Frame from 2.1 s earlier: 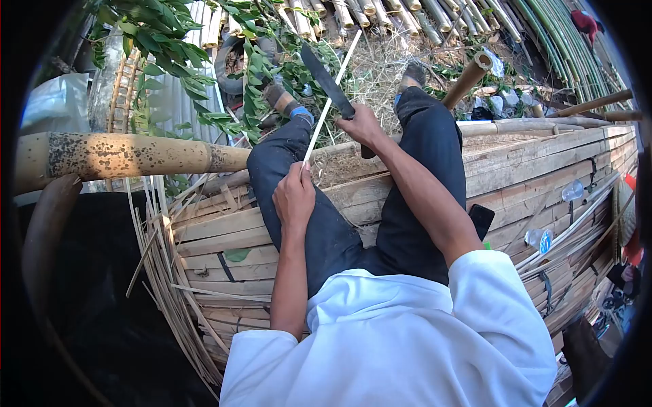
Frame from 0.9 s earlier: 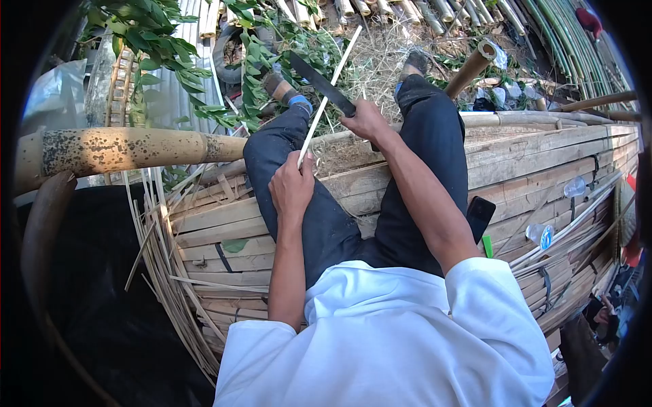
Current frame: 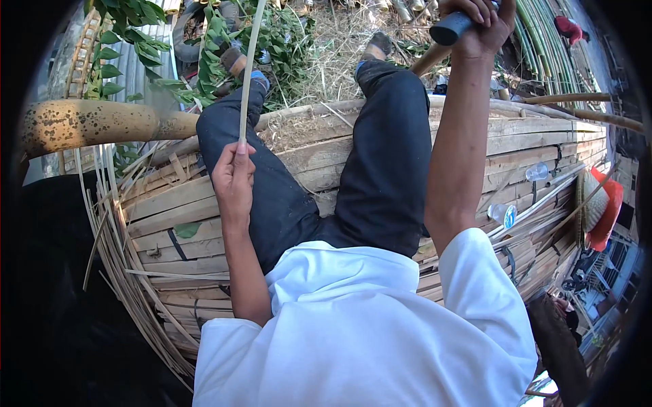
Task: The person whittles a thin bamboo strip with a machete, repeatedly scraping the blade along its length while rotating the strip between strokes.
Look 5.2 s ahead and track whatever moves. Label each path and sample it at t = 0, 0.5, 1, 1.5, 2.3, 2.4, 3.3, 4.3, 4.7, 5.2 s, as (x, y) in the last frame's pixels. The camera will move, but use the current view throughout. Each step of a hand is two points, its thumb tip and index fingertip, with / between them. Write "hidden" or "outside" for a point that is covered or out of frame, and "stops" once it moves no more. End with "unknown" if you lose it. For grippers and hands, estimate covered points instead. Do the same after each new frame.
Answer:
machete with dark handle: (461, 18) (584, 92) (607, 199) (605, 198) (593, 197) (588, 190) (455, 13) (300, 60) (277, 90) (289, 71)
thin pale bamboo strip: (248, 71) (278, 83) (297, 93) (304, 92) (428, 87) (442, 86) (309, 87) (292, 75) (282, 78) (267, 78)
left hand: (241, 141)/(253, 149) (265, 152)/(275, 159) (283, 157)/(289, 165) (285, 158)/(293, 162) (426, 250)/(386, 150) (437, 260)/(396, 150) (279, 158)/(295, 177) (275, 172)/(284, 190) (263, 167)/(266, 184) (265, 163)/(271, 182)
right hand: outside/(502, 6) (595, 99)/(591, 94) (617, 234)/(619, 219) (608, 252)/(610, 239) (602, 261)/(604, 249) (602, 262)/(603, 249) (402, 31)/(415, 53) (320, 87)/(327, 85) (305, 97)/(310, 93) (304, 95)/(317, 94)

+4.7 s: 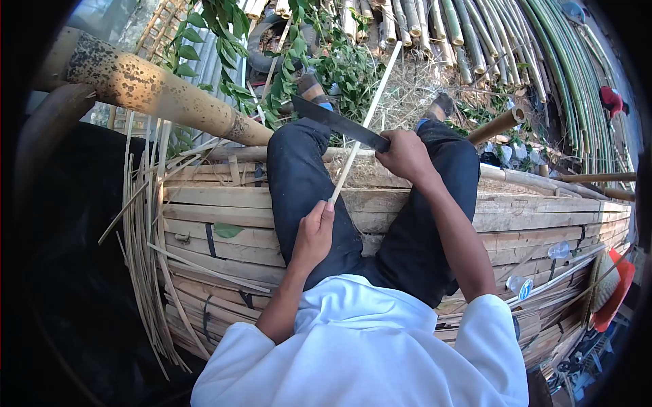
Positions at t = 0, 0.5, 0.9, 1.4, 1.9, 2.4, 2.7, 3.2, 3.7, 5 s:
machete with dark handle: (357, 132) (370, 118) (375, 116) (369, 121) (357, 130) (392, 109) (379, 113) (369, 125) (386, 107) (407, 99)
thin pale bamboo strip: (366, 124) (354, 120) (360, 119) (357, 116) (365, 117) (377, 117) (373, 116) (369, 116) (377, 111) (370, 112)
left hand: (331, 199)/(327, 214) (335, 196)/(333, 214) (330, 192)/(330, 209) (334, 182)/(338, 200) (340, 180)/(344, 196) (348, 179)/(350, 199) (344, 181)/(347, 201) (342, 182)/(343, 202) (344, 175)/(347, 196) (340, 178)/(343, 196)
right hand: (380, 146)/(384, 144) (378, 143)/(388, 146) (381, 141)/(390, 143) (378, 148)/(387, 149) (372, 153)/(382, 152) (379, 139)/(386, 141) (382, 138)/(388, 141) (375, 152)/(383, 153) (382, 135)/(388, 137) (396, 124)/(403, 134)

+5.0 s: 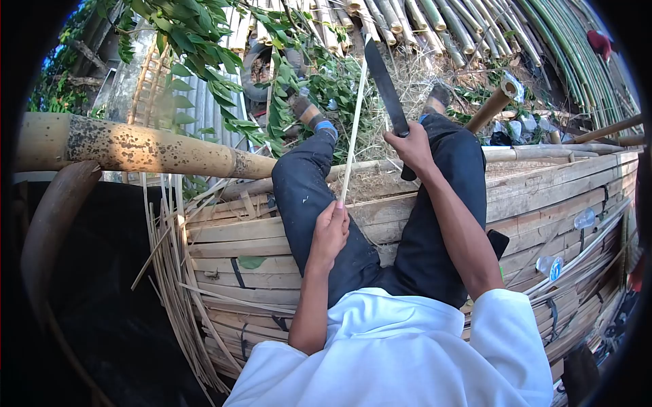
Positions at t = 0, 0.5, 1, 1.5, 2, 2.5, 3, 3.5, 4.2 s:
machete with dark handle: (392, 104) (374, 112) (350, 152) (364, 137) (364, 132) (365, 137) (395, 99) (392, 111) (405, 109)
thin pale bamboo strip: (354, 127) (363, 121) (360, 127) (363, 133) (363, 134) (359, 142) (366, 134) (374, 133) (377, 138)
left hand: (340, 198)/(346, 215) (343, 198)/(345, 218) (341, 200)/(342, 215) (341, 211)/(338, 219) (341, 213)/(338, 223) (339, 218)/(336, 228) (334, 214)/(331, 209) (342, 214)/(340, 210) (343, 218)/(342, 212)
right hand: (386, 132)/(396, 139) (377, 138)/(388, 141) (378, 149)/(375, 139) (387, 143)/(388, 139) (381, 142)/(386, 138) (382, 144)/(386, 142) (378, 129)/(375, 131) (372, 141)/(379, 145) (382, 127)/(381, 136)

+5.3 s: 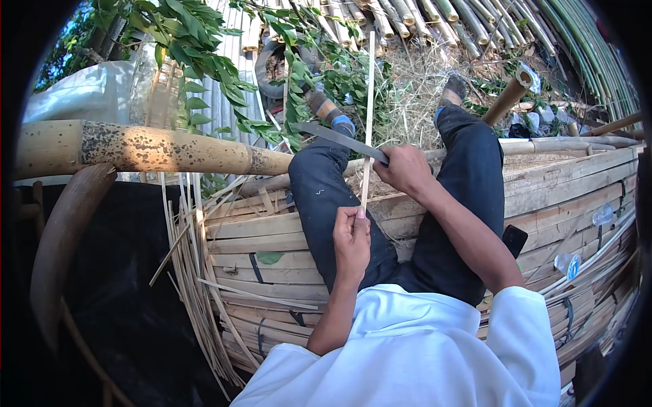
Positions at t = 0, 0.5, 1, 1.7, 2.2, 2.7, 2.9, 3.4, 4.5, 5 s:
machete with dark handle: (362, 149) (347, 210) (349, 208) (350, 199) (370, 130) (349, 197) (353, 191) (357, 183) (427, 103) (341, 189)
thin pale bamboo strip: (369, 127) (345, 120) (344, 120) (343, 123) (357, 130) (346, 126) (348, 123) (353, 133) (341, 135) (351, 119)
left hand: (362, 207)/(364, 213) (348, 203)/(348, 202) (351, 206)/(351, 201) (348, 199)/(353, 204) (356, 211)/(360, 213) (346, 205)/(349, 207) (347, 204)/(351, 207) (346, 215)/(350, 219) (336, 217)/(340, 219) (344, 195)/(345, 189)
right hand: (379, 166)/(385, 162) (371, 209)/(372, 197) (374, 205)/(370, 192) (373, 194)/(371, 183) (386, 147)/(393, 145) (370, 194)/(372, 186) (377, 185)/(375, 175) (371, 180)/(375, 174) (403, 108)/(409, 111) (360, 192)/(359, 177)

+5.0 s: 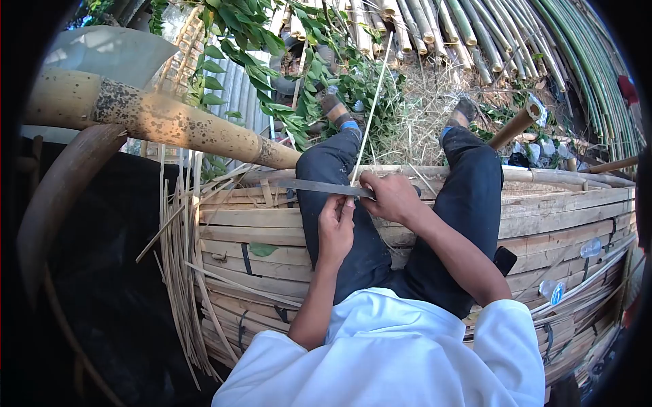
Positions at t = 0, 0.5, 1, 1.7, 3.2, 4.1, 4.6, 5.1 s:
machete with dark handle: (348, 190) (363, 171) (377, 153) (411, 119) (401, 124) (440, 119) (387, 154) (381, 154)
thin pale bamboo strip: (369, 124) (371, 138) (371, 147) (399, 141) (371, 150) (350, 149) (249, 129) (270, 121)
left hand: (352, 196)/(353, 191) (351, 210)/(352, 203) (349, 219)/(350, 212) (372, 208)/(370, 211) (345, 221)/(343, 224) (327, 232)/(328, 233) (274, 216)/(282, 220) (288, 208)/(296, 214)
right hand: (366, 196)/(367, 181) (379, 180)/(385, 171) (393, 161)/(399, 157) (392, 135)/(391, 151) (417, 140)/(420, 139) (422, 126)/(419, 131) (393, 154)/(396, 153) (389, 166)/(392, 162)

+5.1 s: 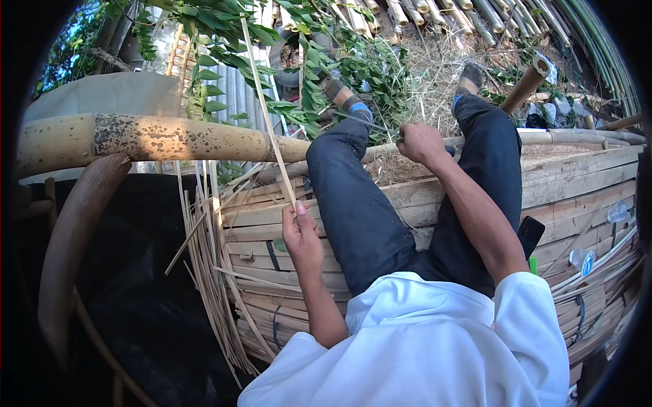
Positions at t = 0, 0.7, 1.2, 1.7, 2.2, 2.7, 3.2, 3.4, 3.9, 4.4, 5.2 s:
machete with dark handle: (390, 132) (375, 155) (382, 142) (381, 149) (374, 152) (368, 176) (372, 186) (371, 186) (371, 193) (370, 193) (371, 185)
thin pale bamboo strip: (267, 119) (228, 153) (252, 152) (260, 144) (273, 132) (319, 118) (334, 122) (333, 123) (346, 126) stops
left hand: (298, 202)/(309, 206) (264, 221)/(285, 231) (263, 219)/(300, 230) (293, 203)/(311, 224) (311, 178)/(314, 197) (326, 171)/(345, 193) (341, 182)/(356, 212) (340, 182)/(355, 211) (346, 186)/(365, 217) (344, 188)/(370, 208) (349, 188)/(358, 214)
right hand: (401, 144)/(403, 140) (393, 154)/(396, 148) (394, 149)/(397, 145) (392, 151)/(394, 145) (382, 161)/(378, 154) (374, 181)/(371, 173) (382, 181)/(371, 167) (382, 183)/(371, 168) (382, 177)/(372, 157) (379, 177)/(373, 156) (377, 159)/(377, 147)

